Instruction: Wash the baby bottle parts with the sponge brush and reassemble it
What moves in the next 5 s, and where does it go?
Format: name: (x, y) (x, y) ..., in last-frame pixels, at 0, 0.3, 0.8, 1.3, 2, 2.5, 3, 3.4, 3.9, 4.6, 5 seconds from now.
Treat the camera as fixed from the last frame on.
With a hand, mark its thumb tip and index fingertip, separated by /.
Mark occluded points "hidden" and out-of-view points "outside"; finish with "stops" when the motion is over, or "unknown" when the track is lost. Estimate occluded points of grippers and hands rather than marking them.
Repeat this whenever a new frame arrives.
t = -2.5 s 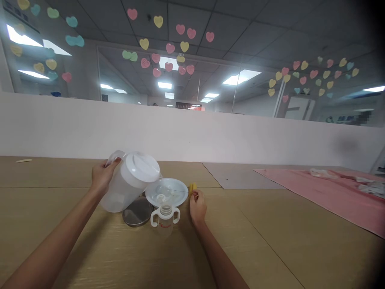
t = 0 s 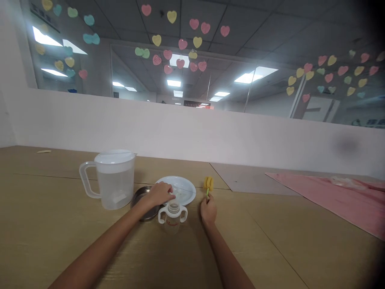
yellow sponge brush: (208, 189) (207, 189) (207, 179) (182, 185) (189, 182) stops
silicone nipple with weighted straw: hidden hidden (170, 184) (172, 181) (176, 178) (176, 174) (175, 177) (171, 170) (147, 191) stops
left hand: (174, 197)/(172, 195) (169, 199)/(170, 194) (172, 183)/(171, 173) (174, 180)/(170, 164) (178, 176)/(176, 174) (178, 171)/(177, 174) (182, 177)/(180, 176) (172, 166)/(173, 169) (153, 186)/(147, 190) (174, 190)/(176, 185) (170, 194)/(172, 188)
right hand: (206, 196)/(206, 193) (204, 196)/(205, 192) (205, 191)/(205, 184) (189, 195)/(185, 186) (196, 193)/(193, 184) (194, 192)/(192, 184) (193, 192)/(191, 184) (194, 193)/(191, 184) (194, 193)/(192, 186) (196, 197)/(193, 190) (196, 195)/(194, 191)

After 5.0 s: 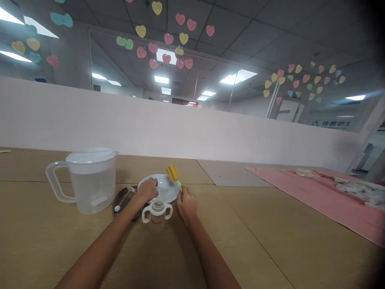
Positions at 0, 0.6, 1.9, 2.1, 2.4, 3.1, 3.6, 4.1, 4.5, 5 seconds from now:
yellow sponge brush: (176, 181) (176, 182) (175, 184) (174, 182) (173, 182) (168, 186) (166, 187) (173, 183) stops
clear dome bottle cap: (155, 186) (157, 166) (165, 175) (162, 173) (162, 173) (155, 181) (143, 176) (128, 203) (130, 202) (134, 200)
left hand: (156, 192)/(158, 186) (152, 156)/(158, 158) (167, 177)/(171, 165) (167, 175)/(169, 163) (166, 174)/(167, 163) (161, 180)/(164, 171) (144, 176)/(147, 167) (133, 197)/(138, 190) (155, 183)/(159, 179) (162, 194)/(160, 194)
right hand: (182, 191)/(180, 188) (180, 189)/(178, 195) (177, 192)/(175, 187) (177, 191)/(174, 189) (175, 190)/(175, 188) (173, 192)/(174, 194) (173, 192)/(174, 196) (177, 190)/(178, 193) stops

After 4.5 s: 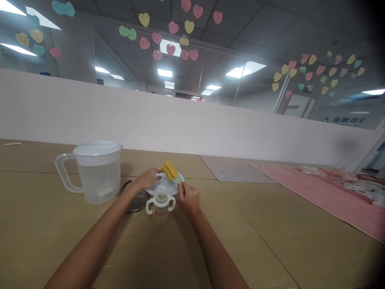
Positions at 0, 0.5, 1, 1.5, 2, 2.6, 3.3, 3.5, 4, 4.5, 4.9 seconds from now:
small clear silicone nipple: hidden hidden (165, 184) (165, 182) (162, 173) (162, 160) (138, 182) (138, 190) (136, 197) (136, 203) (136, 203)
left hand: (159, 177)/(163, 173) (165, 187)/(164, 188) (164, 188)/(167, 184) (162, 189)/(168, 180) (163, 179)/(166, 170) (164, 160)/(160, 157) (134, 184)/(139, 181) (131, 190)/(136, 188) (135, 197)/(134, 193) (137, 190)/(138, 189) (164, 182)/(159, 186)

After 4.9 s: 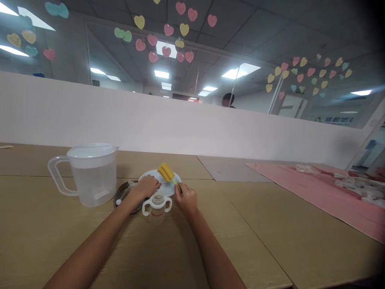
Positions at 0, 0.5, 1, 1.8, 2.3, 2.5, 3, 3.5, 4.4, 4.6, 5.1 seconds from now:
baby bottle with white handles: (157, 210) (157, 210) (157, 210) (157, 210) (157, 210) (157, 210) (157, 210) (157, 210) (149, 166) (145, 164) (145, 165)
white screw collar ring: (157, 185) (156, 175) (156, 170) (156, 166) (133, 185) (134, 196) (133, 201) stops
left hand: (161, 183)/(156, 187) (160, 179)/(156, 178) (161, 175)/(160, 164) (159, 163)/(158, 164) (136, 185)/(135, 182) (137, 196)/(133, 194) (138, 199)/(138, 197) (162, 185)/(156, 183) (155, 171)/(158, 157) (150, 168)/(156, 158) (148, 167)/(158, 163)
right hand: (177, 185)/(177, 186) (177, 185)/(177, 185) (177, 185)/(177, 182) (174, 187)/(174, 183) (177, 184)/(177, 182) (177, 184)/(177, 181) (176, 184)/(176, 182) (178, 184)/(179, 181) (179, 184)/(177, 174) (177, 183)/(175, 176) (177, 186)/(173, 177)

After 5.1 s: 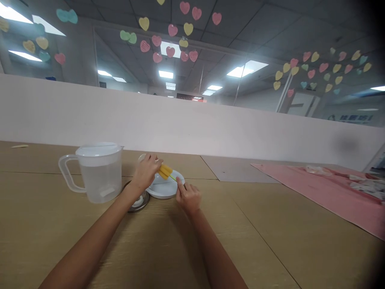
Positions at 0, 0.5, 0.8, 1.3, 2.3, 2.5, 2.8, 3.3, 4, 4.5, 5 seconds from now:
yellow sponge brush: (171, 176) (171, 179) (169, 176) (193, 179) (185, 176) stops
baby bottle with white handles: (149, 164) (160, 169) (149, 163) (146, 165) (166, 209) stops
silicone nipple with weighted straw: hidden hidden hidden hidden hidden hidden hidden hidden (131, 186) (156, 165) (164, 170)
thin wire straw brush: (159, 182) (159, 182) (159, 182) (159, 182) (159, 182) (159, 182) (159, 182) (168, 183) (170, 181) (176, 179) hidden
left hand: (151, 166)/(161, 162) (163, 174)/(173, 172) (155, 165)/(163, 163) (150, 169)/(153, 157) (170, 213)/(177, 188) (173, 211)/(177, 186) (147, 176)/(144, 179) (138, 185)/(134, 184) (136, 184)/(133, 184) (150, 167)/(151, 168) (164, 172)/(163, 177)
right hand: (180, 186)/(176, 177) (176, 185)/(175, 179) (178, 184)/(178, 180) (196, 188)/(197, 185) (184, 181)/(180, 178) (182, 181)/(181, 177) (181, 181)/(182, 177) (185, 179)/(183, 179) (186, 179)/(187, 174) (191, 175)/(188, 173) (197, 163)/(190, 159)

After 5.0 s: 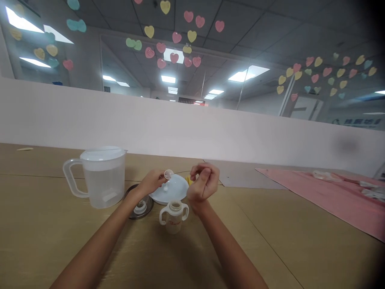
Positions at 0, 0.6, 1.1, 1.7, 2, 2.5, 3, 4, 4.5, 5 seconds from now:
thin wire straw brush: (203, 163) (175, 174) (174, 175) (172, 175) (172, 176) (172, 175) (172, 176) (170, 177) hidden hidden
right hand: (204, 169)/(197, 165) (189, 174)/(182, 171) (186, 176)/(180, 172) (183, 178)/(177, 174) (183, 178)/(178, 174) (184, 177)/(178, 173) (184, 182)/(178, 178) (176, 180)/(170, 179) (176, 177)/(168, 175) (170, 173)/(167, 173)

